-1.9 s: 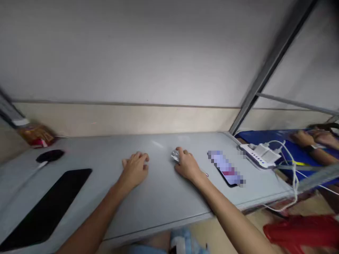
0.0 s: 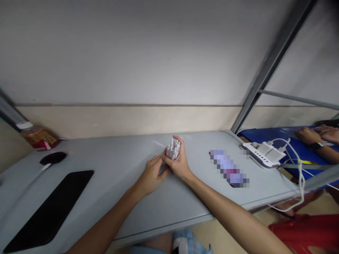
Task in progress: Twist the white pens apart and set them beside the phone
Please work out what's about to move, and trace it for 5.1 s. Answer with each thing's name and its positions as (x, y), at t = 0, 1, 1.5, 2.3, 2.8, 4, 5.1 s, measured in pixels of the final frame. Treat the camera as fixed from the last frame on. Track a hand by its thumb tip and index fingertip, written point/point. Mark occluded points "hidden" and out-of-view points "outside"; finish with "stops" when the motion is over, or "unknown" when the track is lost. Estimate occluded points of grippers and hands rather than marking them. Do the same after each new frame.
bunch of white pens: (172, 153) (172, 156) (176, 156) (170, 157) (165, 158) (161, 171) (163, 174)
white pen with gray grip: hidden hidden hidden hidden hidden (178, 163) (172, 167)
left hand: (167, 168)/(169, 165) (171, 172)/(171, 163) (169, 170)/(169, 167) (176, 156)/(175, 146) (173, 157)/(173, 150) (170, 157)/(168, 158) (166, 158)/(162, 154)
right hand: (164, 159)/(174, 138) (164, 156)/(165, 156) (164, 155)/(170, 153) (163, 160)/(163, 157) (160, 166)/(159, 159) (163, 167)/(167, 168) (169, 172)/(171, 159)

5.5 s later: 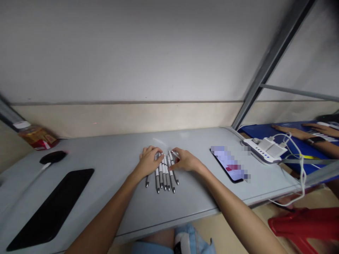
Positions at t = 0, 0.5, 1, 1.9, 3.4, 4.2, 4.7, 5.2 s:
white pen with gray grip: (174, 168) (176, 167) (175, 169) (176, 159) stops
left hand: (163, 155)/(163, 154) (166, 157)/(163, 156) (163, 157)/(163, 156) (168, 157)/(162, 156) (157, 160)/(160, 154) (165, 161)/(161, 155) (162, 158)/(162, 155) (158, 158)/(160, 153)
right hand: (169, 171)/(170, 155) (169, 170)/(169, 152) (173, 163)/(170, 152) (170, 167)/(167, 157) (170, 165)/(168, 157) stops

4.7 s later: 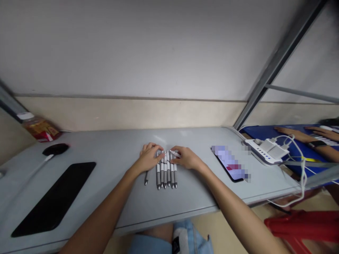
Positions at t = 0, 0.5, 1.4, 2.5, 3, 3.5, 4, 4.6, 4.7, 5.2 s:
white pen with gray grip: (177, 155) (178, 155) (177, 155) (176, 155) (175, 154) (178, 148) (176, 144) (170, 148) stops
left hand: (164, 154)/(163, 152) (159, 155)/(161, 150) (159, 154)/(159, 151) (166, 156)/(164, 152) (154, 154)/(160, 148) (153, 151)/(159, 146) (175, 153)/(176, 151) (164, 149)/(165, 154) (161, 149)/(162, 155) (166, 150)/(164, 155)
right hand: (172, 162)/(170, 154) (172, 160)/(171, 154) (172, 160)/(170, 153) (170, 160)/(169, 153) (170, 158)/(168, 151) (173, 146)/(170, 145) (183, 135)/(186, 137) (181, 142)/(185, 154) (180, 144)/(185, 154) (180, 149)/(177, 149)

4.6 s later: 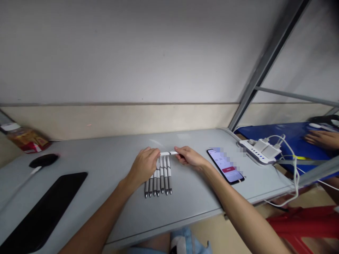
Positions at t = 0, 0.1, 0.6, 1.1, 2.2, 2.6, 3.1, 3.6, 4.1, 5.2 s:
left hand: (158, 155)/(160, 160) (155, 155)/(157, 161) (160, 155)/(159, 161) (162, 159)/(162, 163) (162, 160)/(162, 164) (161, 159)/(167, 155) (159, 156)/(163, 155) (161, 158)/(163, 160) (162, 158)/(163, 159) (157, 151)/(158, 156)
right hand: (175, 147)/(180, 159) (174, 149)/(179, 159) (175, 154)/(172, 154) (171, 157)/(169, 157) (168, 159)/(164, 159) (176, 155)/(170, 155) (177, 148)/(175, 146) (169, 157)/(165, 156) (166, 158)/(163, 158) (169, 156)/(166, 156)

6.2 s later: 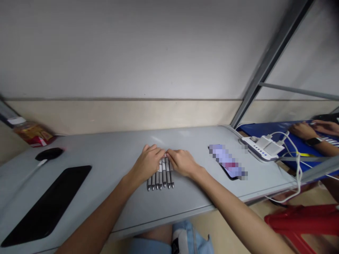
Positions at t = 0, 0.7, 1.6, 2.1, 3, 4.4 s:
white pen with gray grip: (165, 153) (188, 143) (191, 147) (191, 147) (190, 148) (196, 163)
left hand: (158, 157)/(161, 162) (167, 159)/(168, 152) (166, 167)/(173, 161) (163, 168)/(173, 160) (173, 168)/(175, 162) (174, 167)/(172, 167)
right hand: (167, 156)/(168, 159) (191, 132)/(188, 133) (191, 133)/(191, 130) (190, 134)/(190, 131) (190, 133)/(189, 134) (192, 152)/(188, 147)

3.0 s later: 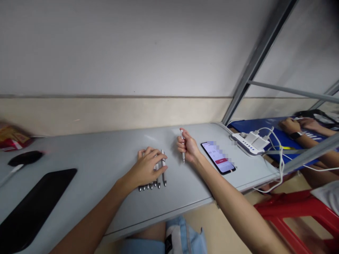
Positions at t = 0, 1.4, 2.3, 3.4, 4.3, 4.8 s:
white pen with gray grip: (183, 147) (189, 161) (192, 167) stops
white pen with gray grip: (164, 168) (162, 165) (160, 149) (157, 149) (157, 150) (162, 146)
left hand: (166, 167)/(168, 161) (166, 166)/(165, 166) (157, 152)/(159, 151) (152, 151)/(153, 154) (154, 153)/(156, 154) (151, 151)/(157, 149)
right hand: (182, 131)/(182, 132) (185, 151)/(181, 146) (170, 142)/(172, 149) (169, 145)/(170, 152) (169, 147)/(168, 153) (178, 146)/(172, 144)

